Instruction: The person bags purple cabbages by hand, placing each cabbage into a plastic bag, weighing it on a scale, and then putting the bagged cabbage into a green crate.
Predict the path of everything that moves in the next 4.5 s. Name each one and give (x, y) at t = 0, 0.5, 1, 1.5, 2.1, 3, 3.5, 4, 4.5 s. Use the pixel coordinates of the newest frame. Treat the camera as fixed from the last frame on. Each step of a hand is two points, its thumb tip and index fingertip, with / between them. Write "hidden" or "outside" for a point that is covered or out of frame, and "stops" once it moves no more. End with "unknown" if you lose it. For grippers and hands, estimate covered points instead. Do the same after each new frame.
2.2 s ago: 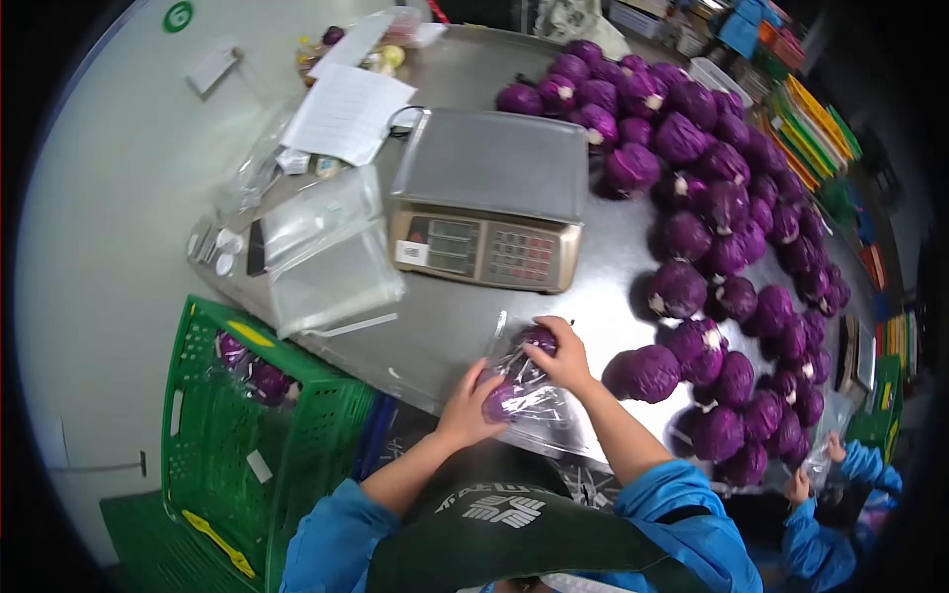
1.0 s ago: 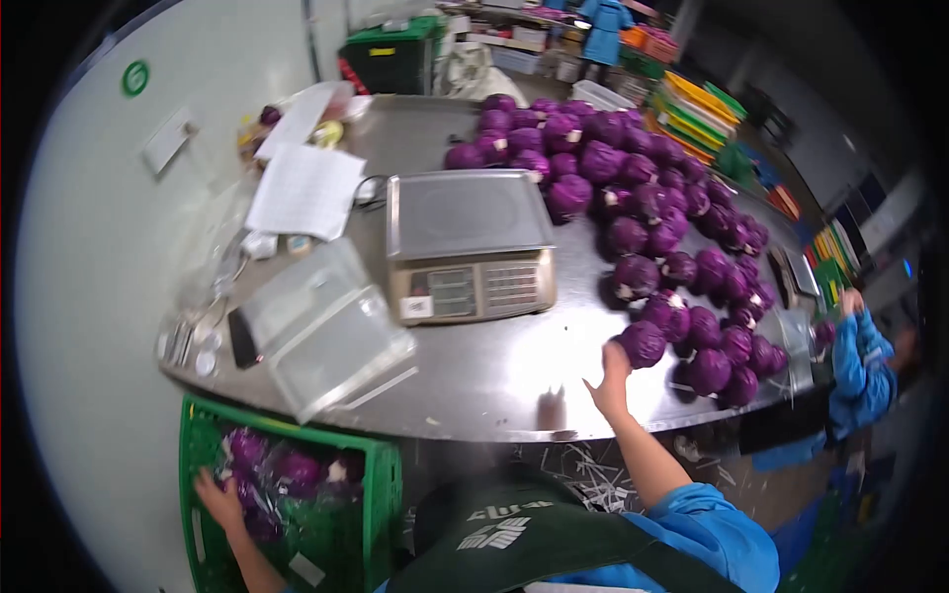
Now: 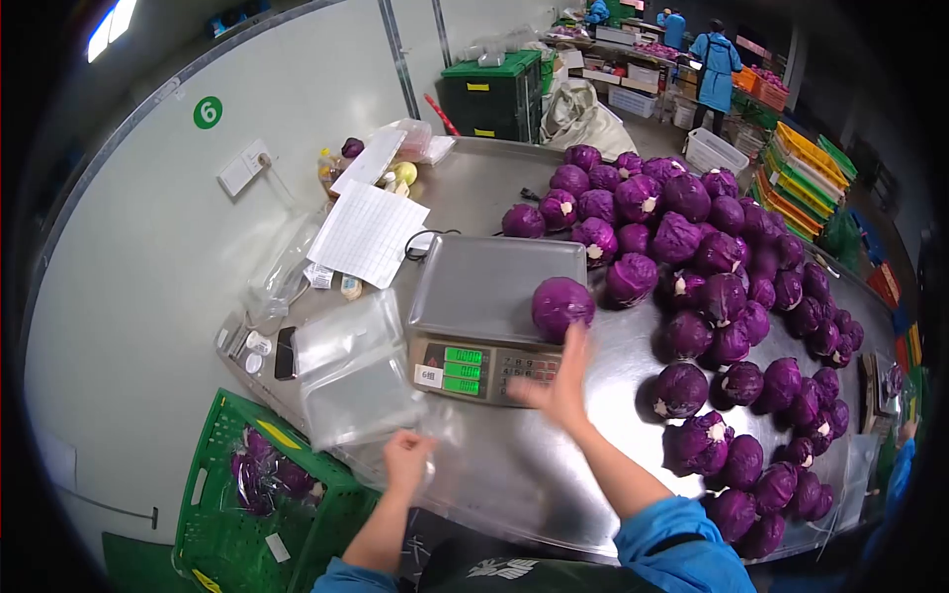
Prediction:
purple cabbage: (562, 308) (562, 308) (562, 308) (562, 308) (597, 458) (675, 486) (638, 508) (563, 478) (515, 518)
purple cabbage: (798, 451) (798, 451) (798, 451) (798, 451) (798, 451) (802, 437) (644, 548) (601, 494) (569, 500)
clear plastic bag: (389, 442) (474, 481) (568, 466) (568, 349) (604, 451) (685, 494) (642, 516) (586, 474) (532, 529)
left hand: (427, 438)/(426, 439) (501, 483)/(496, 471) (537, 519)/(519, 498) (529, 329)/(529, 332) (541, 433)/(545, 428) (671, 543)/(678, 533) (594, 578)/(597, 567) (555, 464)/(541, 450) (467, 551)/(464, 540)
right hand: (512, 385)/(572, 325) (503, 471)/(514, 467) (613, 412)/(611, 395) (614, 344)/(622, 342) (636, 455)/(633, 445) (812, 432)/(814, 427) (664, 544)/(590, 534) (642, 485)/(650, 482) outside

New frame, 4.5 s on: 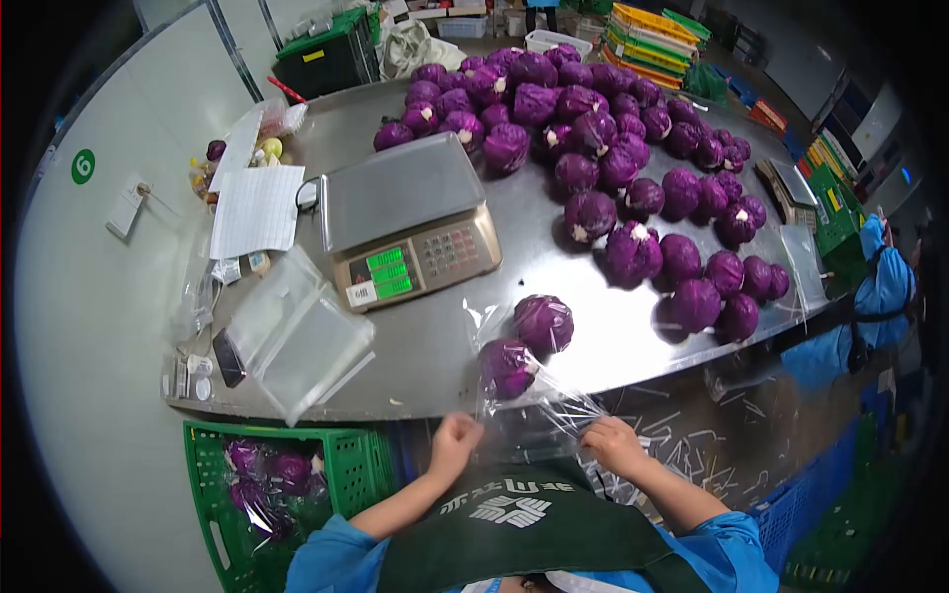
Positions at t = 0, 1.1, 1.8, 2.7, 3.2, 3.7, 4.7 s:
purple cabbage: (506, 368) (502, 370) (505, 361) (505, 359) (504, 347) (232, 490) (269, 485)
purple cabbage: (543, 323) (540, 333) (547, 321) (548, 319) (546, 308) (303, 501) hidden
clear plastic bag: (526, 371) (518, 383) (525, 343) (529, 339) (529, 333) (264, 496) (271, 489)
left hand: (483, 429)/(473, 421) (467, 447)/(452, 419) (457, 366)/(465, 372) (464, 364)/(454, 373) (522, 376)/(490, 335) (273, 491)/(252, 477) (282, 441)/(273, 436)
right hand: (587, 446)/(588, 445) (650, 496)/(637, 474) (575, 340)/(576, 352) (582, 310)/(593, 308) (556, 322)/(550, 290) (339, 479)/(315, 448) (523, 348)/(530, 328)

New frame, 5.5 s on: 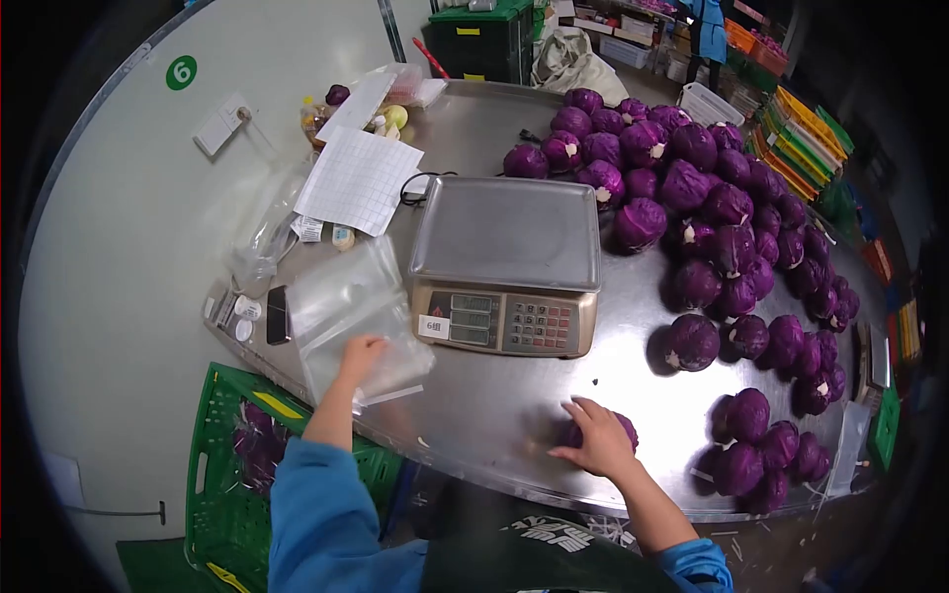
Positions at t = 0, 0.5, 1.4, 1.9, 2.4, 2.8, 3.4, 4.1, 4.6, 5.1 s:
purple cabbage: (608, 434) (563, 493) (592, 461) (595, 457) (556, 474) (558, 501) (559, 501) (564, 489) (569, 483) (582, 476)
clear plastic bag: (363, 344) (474, 368) (588, 460) (589, 459) (545, 500) (546, 539) (547, 544) (549, 542) (556, 516) (590, 480)
left hand: (382, 347)/(384, 345) (488, 439)/(473, 400) (577, 434)/(574, 427) (574, 433)/(580, 417) (495, 515)/(494, 503) (485, 562)/(490, 561) (489, 557)/(495, 558) (476, 565)/(483, 564) (518, 535)/(529, 523) (586, 463)/(589, 447)
right hand: (557, 452)/(570, 403) (502, 379)/(516, 377) (626, 470)/(626, 464) (651, 453)/(653, 437) (565, 576)/(564, 572) (516, 592)/outside outside outside (593, 553)/(587, 545) (646, 480)/(656, 464)

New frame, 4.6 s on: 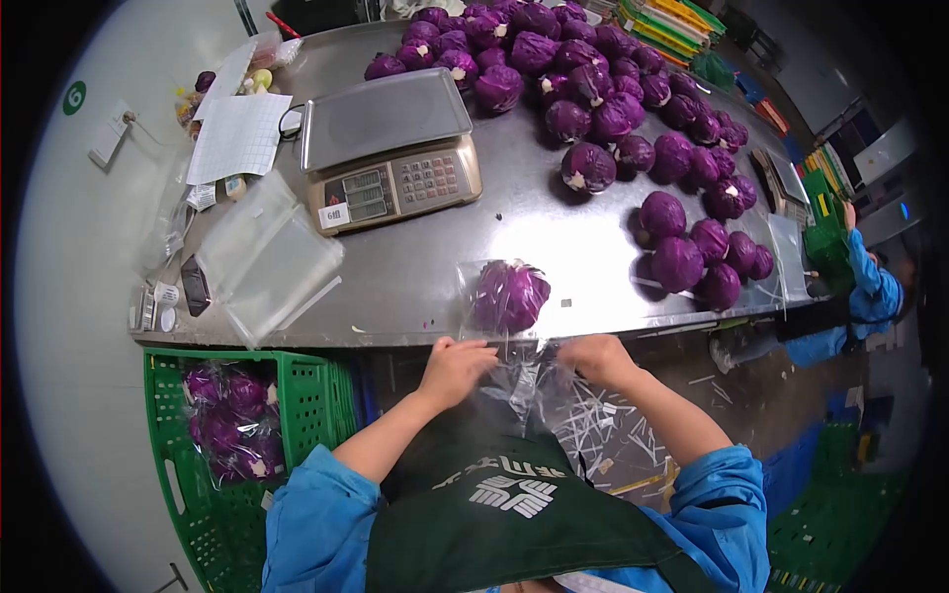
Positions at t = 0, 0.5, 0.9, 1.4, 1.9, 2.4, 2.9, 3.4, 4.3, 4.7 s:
purple cabbage: (510, 295) (520, 289) (501, 274) (224, 515) (302, 463) (287, 451) hidden hidden hidden hidden
clear plastic bag: (515, 338) (530, 291) (507, 277) (224, 515) (303, 461) (287, 451) hidden hidden hidden hidden
dark purple cabbage: (587, 169) (587, 169) (587, 169) (587, 169) (587, 169) (587, 169) (564, 177) (467, 237) (458, 229) (458, 229)
clear plastic bag: hidden hidden hidden hidden hidden hidden hidden (268, 260) (270, 237) (387, 273)
left hand: (486, 371)/(490, 352) (516, 267)/(513, 255) (459, 272)/(454, 245) (212, 523)/(206, 505) (288, 486)/(287, 485) (295, 470)/(278, 470) (222, 368)/(214, 361) (291, 259)/(290, 263) (178, 226)/(176, 231) (313, 205)/(319, 224)
right hand: (572, 363)/(560, 353) (584, 267)/(588, 257) (534, 240)/(501, 266) (370, 376)/(364, 356) (378, 375)/(375, 356) (487, 262)/(498, 235) (575, 180)/(586, 158) (459, 278)/(440, 251) (363, 253)/(391, 225) (418, 281)/(412, 276)

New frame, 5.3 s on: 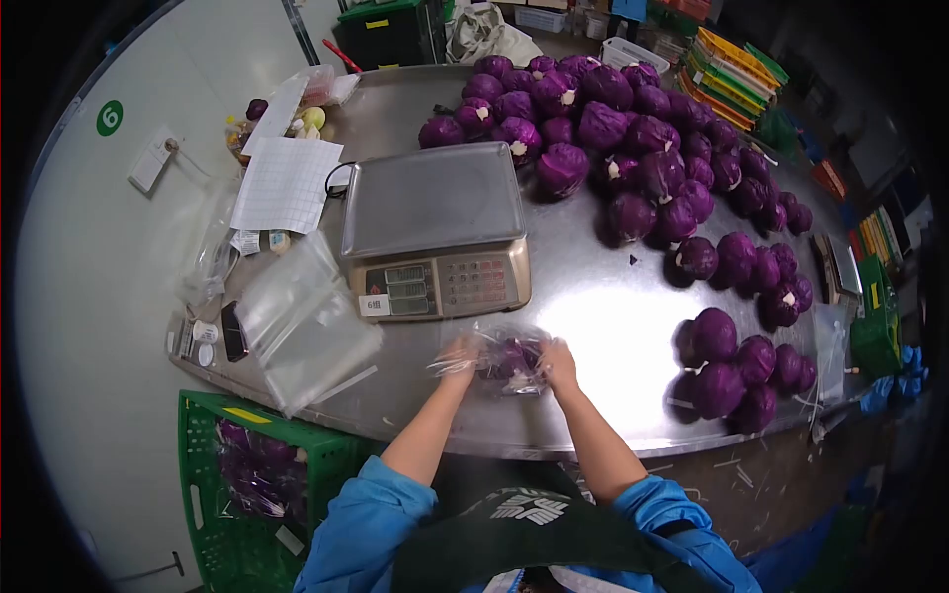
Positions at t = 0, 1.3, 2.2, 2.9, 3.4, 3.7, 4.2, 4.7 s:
dark purple cabbage: (512, 360) (542, 455) (541, 482) (545, 470) (549, 432) (562, 419) (535, 418) (242, 549)
clear plastic bag: (501, 360) (545, 490) (547, 515) (544, 522) (543, 434) (543, 413) (535, 421) (244, 548)
left hand: (475, 344)/(469, 351) (497, 540)/(506, 535) (517, 543)/(527, 547) (474, 571)/(481, 576) (490, 429)/(500, 437) (588, 409)/(582, 398) (502, 390)/(520, 387) (226, 562)/(229, 538)
right hand: (542, 345)/(546, 349) (515, 549)/(517, 540) (530, 564)/(535, 559) (778, 555)/(778, 550) (598, 432)/(585, 439) (601, 413)/(572, 437) (561, 413)/(554, 397) (375, 502)/(372, 468)

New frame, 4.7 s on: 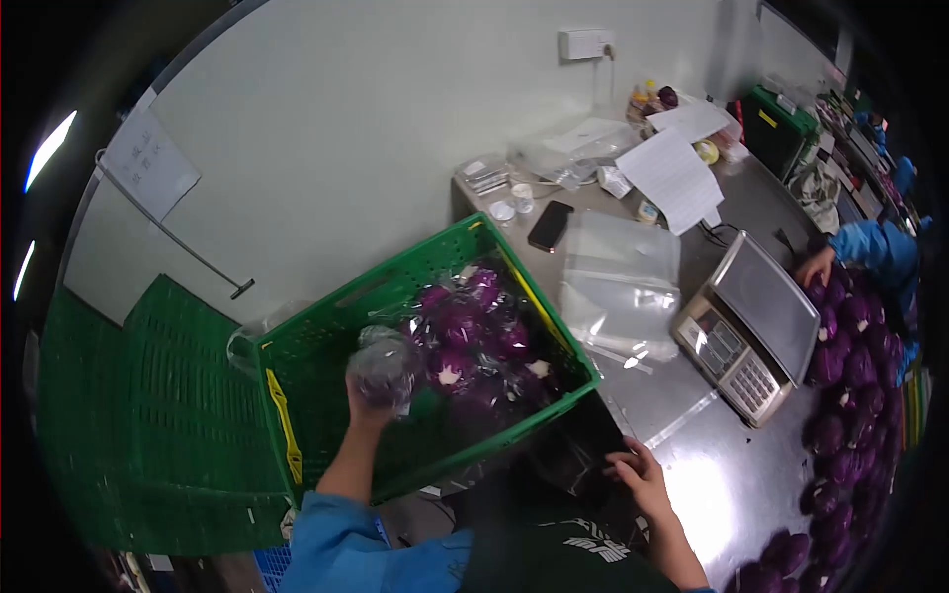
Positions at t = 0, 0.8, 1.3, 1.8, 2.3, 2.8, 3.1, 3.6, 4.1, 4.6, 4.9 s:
dark purple cabbage: (384, 371) (371, 352) (365, 344) stops
clear plastic bag: (384, 371) (371, 352) (365, 344) stops
purple cabbage: (830, 380) (839, 410) (803, 446) (803, 446) (803, 446) (744, 438) (730, 451) (750, 445) (695, 485) stops
clear plastic bag: hidden (673, 404) (679, 429) (721, 431) (731, 495) (741, 435) (717, 463) (729, 470) (652, 523) (656, 531) (650, 526)
left hand: (350, 362)/(380, 350) (671, 401)/(672, 388) (679, 392)/(677, 392) (723, 433)/(726, 423) (768, 459)/(766, 471) (749, 397)/(742, 397) (737, 407)/(738, 410) (697, 496)/(698, 490) (586, 529)/(588, 530) (593, 537)/(592, 544) (563, 522)/(569, 520)
right hand: (618, 466)/(626, 439) (816, 439)/(836, 431) (777, 473)/(803, 463) (743, 448)/(755, 437) (760, 516)/(741, 512) (778, 447)/(785, 447) (759, 459)/(767, 447) (729, 540)/(738, 523) outside (590, 555)/(593, 552) outside

